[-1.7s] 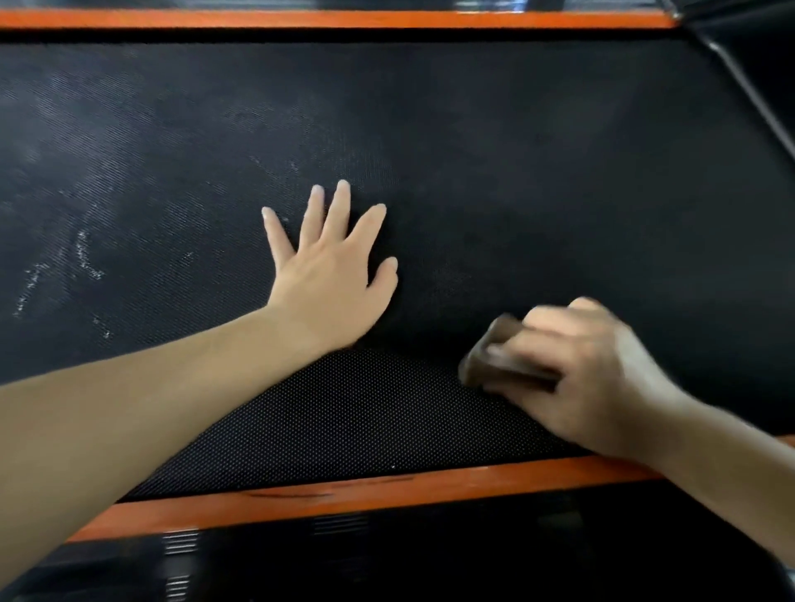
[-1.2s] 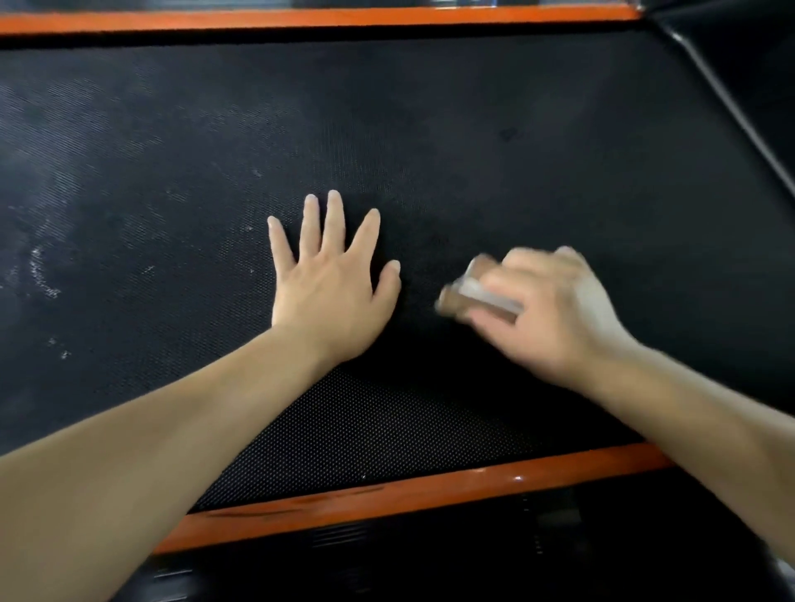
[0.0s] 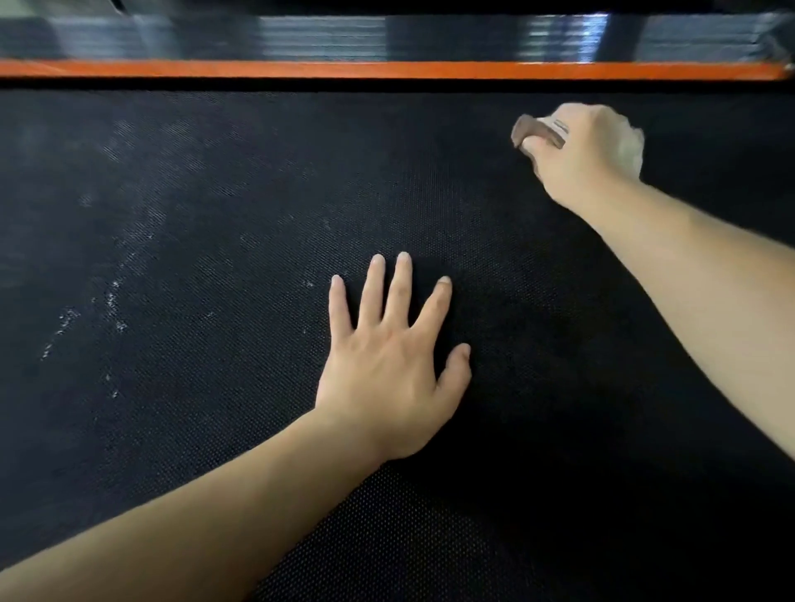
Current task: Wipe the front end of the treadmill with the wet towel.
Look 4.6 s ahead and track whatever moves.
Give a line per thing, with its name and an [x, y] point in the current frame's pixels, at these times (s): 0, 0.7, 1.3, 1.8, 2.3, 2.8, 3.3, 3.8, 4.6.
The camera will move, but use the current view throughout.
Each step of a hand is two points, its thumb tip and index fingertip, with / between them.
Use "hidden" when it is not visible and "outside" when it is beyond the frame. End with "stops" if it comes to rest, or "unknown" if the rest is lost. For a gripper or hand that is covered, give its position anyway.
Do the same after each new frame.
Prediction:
folded brown and white towel: [537, 133] [517, 84] [566, 106] [595, 142] [599, 274] [667, 276] [632, 446] [740, 478] [732, 321]
left hand: [464, 343]/[441, 275] [461, 346]/[438, 284] [462, 345]/[439, 283] [464, 345]/[440, 280] [465, 343]/[437, 278] [465, 343]/[439, 277] [450, 354]/[432, 285] [448, 355]/[430, 286] [521, 313]/[487, 268]
right hand: [530, 131]/[546, 137] [512, 83]/[525, 86] [556, 112]/[573, 113] [590, 135]/[600, 145] [587, 284]/[595, 289] [645, 272]/[661, 285] [611, 466]/[635, 463] [721, 489]/[743, 501] [696, 319]/[733, 353]

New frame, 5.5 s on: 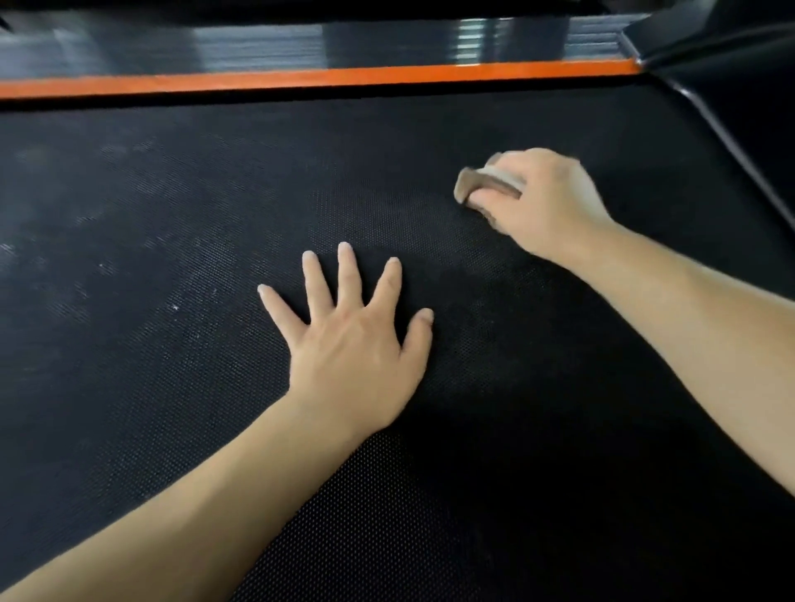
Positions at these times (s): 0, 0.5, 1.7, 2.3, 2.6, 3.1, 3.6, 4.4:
folded brown and white towel: [487, 186] [519, 94] [516, 123] [554, 136] [588, 154] [537, 222] [582, 317] [760, 395]
left hand: [425, 307]/[390, 250] [437, 310]/[393, 255] [436, 313]/[392, 263] [440, 312]/[395, 252] [438, 312]/[395, 256] [439, 312]/[396, 251] [438, 315]/[393, 253] [507, 359]/[478, 289]
right hand: [474, 196]/[492, 203] [510, 95]/[524, 103] [510, 124]/[521, 123] [550, 136]/[565, 146] [572, 158]/[588, 170] [528, 227]/[543, 228] [562, 324]/[564, 321] [717, 394]/[750, 420]

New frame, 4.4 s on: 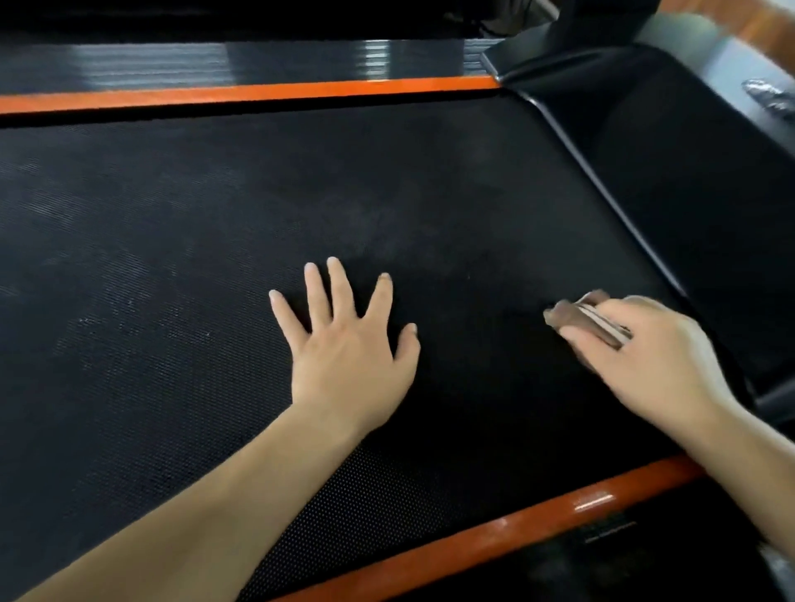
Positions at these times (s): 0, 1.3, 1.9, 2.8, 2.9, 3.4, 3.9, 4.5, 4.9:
folded brown and white towel: [586, 321] [522, 202] [479, 163] [492, 91] [494, 92] [548, 167] [515, 134] [604, 283] [610, 260]
left hand: [408, 324]/[382, 271] [417, 277]/[365, 237] [439, 272]/[390, 229] [438, 276]/[391, 234] [439, 275]/[392, 233] [437, 277]/[388, 238] [438, 273]/[388, 233] [430, 279]/[387, 237] [431, 279]/[388, 241]
right hand: [559, 326]/[585, 342] [512, 203]/[520, 205] [471, 174]/[478, 169] [488, 92]/[504, 88] [490, 93]/[504, 91] [545, 170]/[549, 162] [515, 142]/[512, 143] [612, 295]/[596, 299] [598, 269]/[607, 274]

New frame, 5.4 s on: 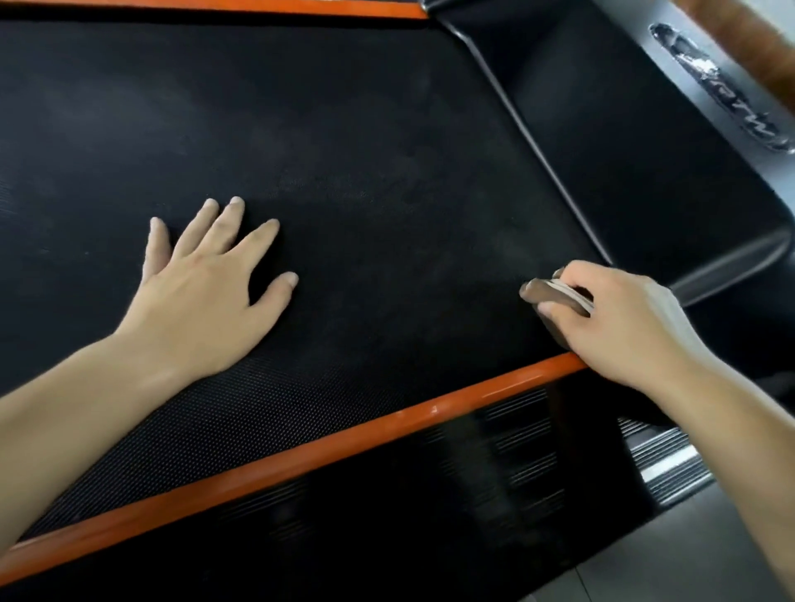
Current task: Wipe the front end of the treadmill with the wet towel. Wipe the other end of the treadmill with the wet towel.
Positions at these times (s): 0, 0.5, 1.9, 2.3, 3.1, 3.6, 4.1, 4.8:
folded brown and white towel: [556, 298] [292, 389] outside hidden hidden hidden hidden hidden
left hand: [290, 271]/[270, 217] [143, 338]/[137, 288] outside unknown
right hand: [541, 298]/[554, 302] [268, 396]/[296, 385] outside unknown

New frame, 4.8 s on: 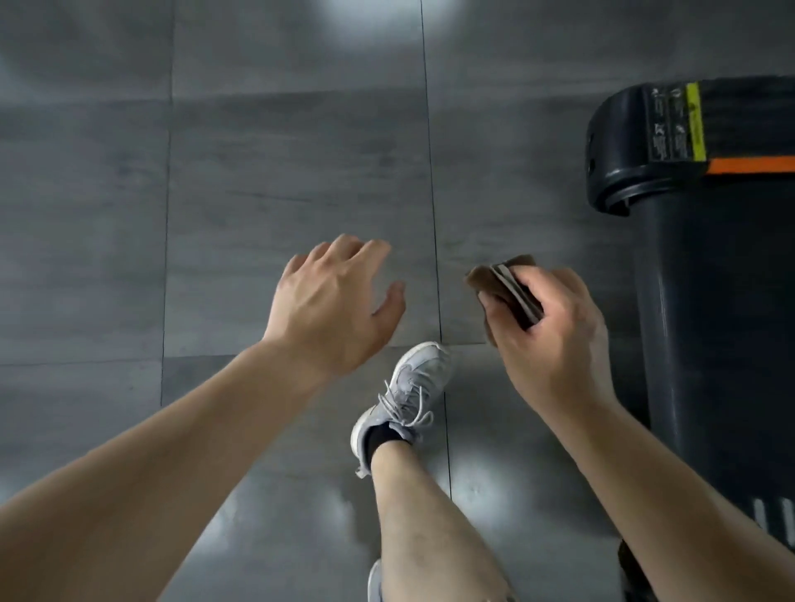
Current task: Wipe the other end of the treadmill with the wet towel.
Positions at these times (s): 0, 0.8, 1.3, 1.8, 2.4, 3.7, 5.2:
folded brown and white towel: [504, 290] outside outside outside outside outside outside
left hand: [398, 283]/[378, 263] outside outside outside outside outside outside
right hand: [487, 292]/[497, 287] outside outside outside outside outside outside

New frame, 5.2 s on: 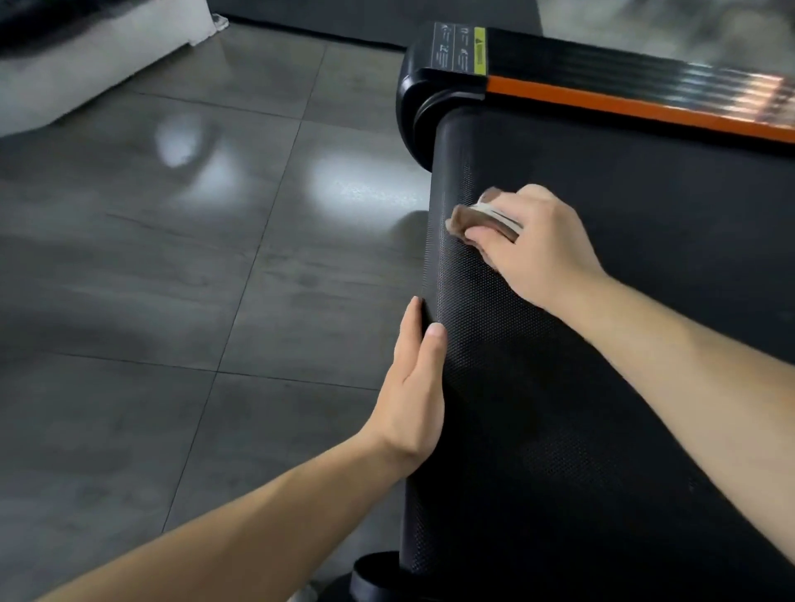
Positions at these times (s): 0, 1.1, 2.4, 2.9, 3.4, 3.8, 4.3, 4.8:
folded brown and white towel: [484, 222] [439, 129] [489, 356] [520, 500] [556, 466] [566, 265] [565, 143] [518, 126]
left hand: [440, 322]/[416, 294] [427, 333]/[423, 304] [426, 349]/[441, 341] [452, 349]/[448, 341] [479, 315]/[469, 258] [491, 250]/[485, 202] [495, 249]/[477, 194] [495, 248]/[479, 191]
right hand: [464, 230]/[470, 219] [419, 130]/[438, 126] [472, 366]/[480, 355] [511, 525]/[523, 510] [544, 497]/[547, 481] [547, 278]/[555, 269] [557, 139]/[560, 141] [511, 128]/[523, 126]

